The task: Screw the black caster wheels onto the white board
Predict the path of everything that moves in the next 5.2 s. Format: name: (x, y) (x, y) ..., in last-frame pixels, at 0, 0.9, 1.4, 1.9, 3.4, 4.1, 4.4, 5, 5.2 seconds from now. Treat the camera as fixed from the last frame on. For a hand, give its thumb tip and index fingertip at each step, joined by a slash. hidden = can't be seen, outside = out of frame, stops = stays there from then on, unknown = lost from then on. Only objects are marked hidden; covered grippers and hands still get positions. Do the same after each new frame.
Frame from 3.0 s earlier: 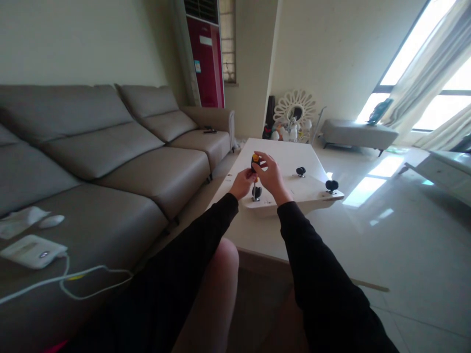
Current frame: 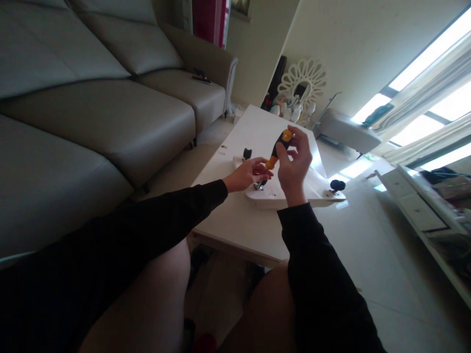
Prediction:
left hand: (272, 178)/(271, 167) (268, 179)/(270, 176) (268, 179)/(265, 177) (265, 181)/(268, 179) (268, 180)/(267, 179) (267, 181)/(268, 179) (267, 180)/(265, 178) stops
right hand: (280, 146)/(285, 129) (270, 150)/(284, 132) stops

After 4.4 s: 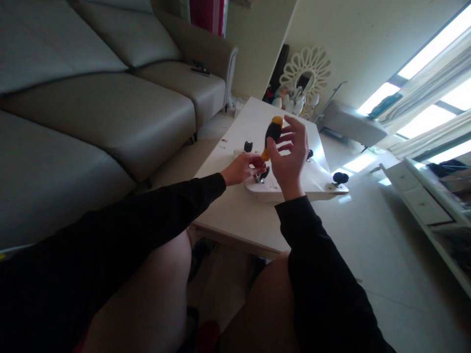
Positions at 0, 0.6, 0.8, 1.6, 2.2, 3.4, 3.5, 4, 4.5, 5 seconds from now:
orange and black screwdriver: (269, 147) (271, 151) (271, 150) (269, 148) (270, 149) (269, 148) (269, 150) (294, 151) (290, 152) (290, 153)
left hand: (268, 172)/(266, 170) (267, 172)/(266, 171) (268, 172)/(263, 170) (265, 173)/(266, 170) (267, 173)/(267, 171) (267, 174)/(265, 171) (266, 174)/(265, 172) (255, 179)/(257, 178) (255, 182)/(256, 181) (259, 181)/(257, 180)
right hand: (271, 142)/(282, 119) (269, 141)/(286, 118) (269, 140)/(290, 116) (269, 145)/(283, 118) (267, 140)/(285, 119) (267, 139)/(284, 119) (265, 140)/(282, 120) (308, 128)/(329, 123) (298, 132)/(321, 124) (296, 133)/(318, 126)

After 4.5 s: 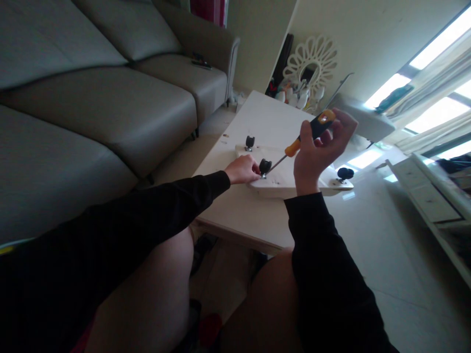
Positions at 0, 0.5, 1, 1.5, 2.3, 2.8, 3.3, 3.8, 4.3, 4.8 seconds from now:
right hand: (304, 125)/(329, 116) (302, 126)/(326, 118) (298, 126)/(320, 118) (296, 126)/(317, 117) (293, 127)/(316, 118) (293, 128)/(314, 119) stops

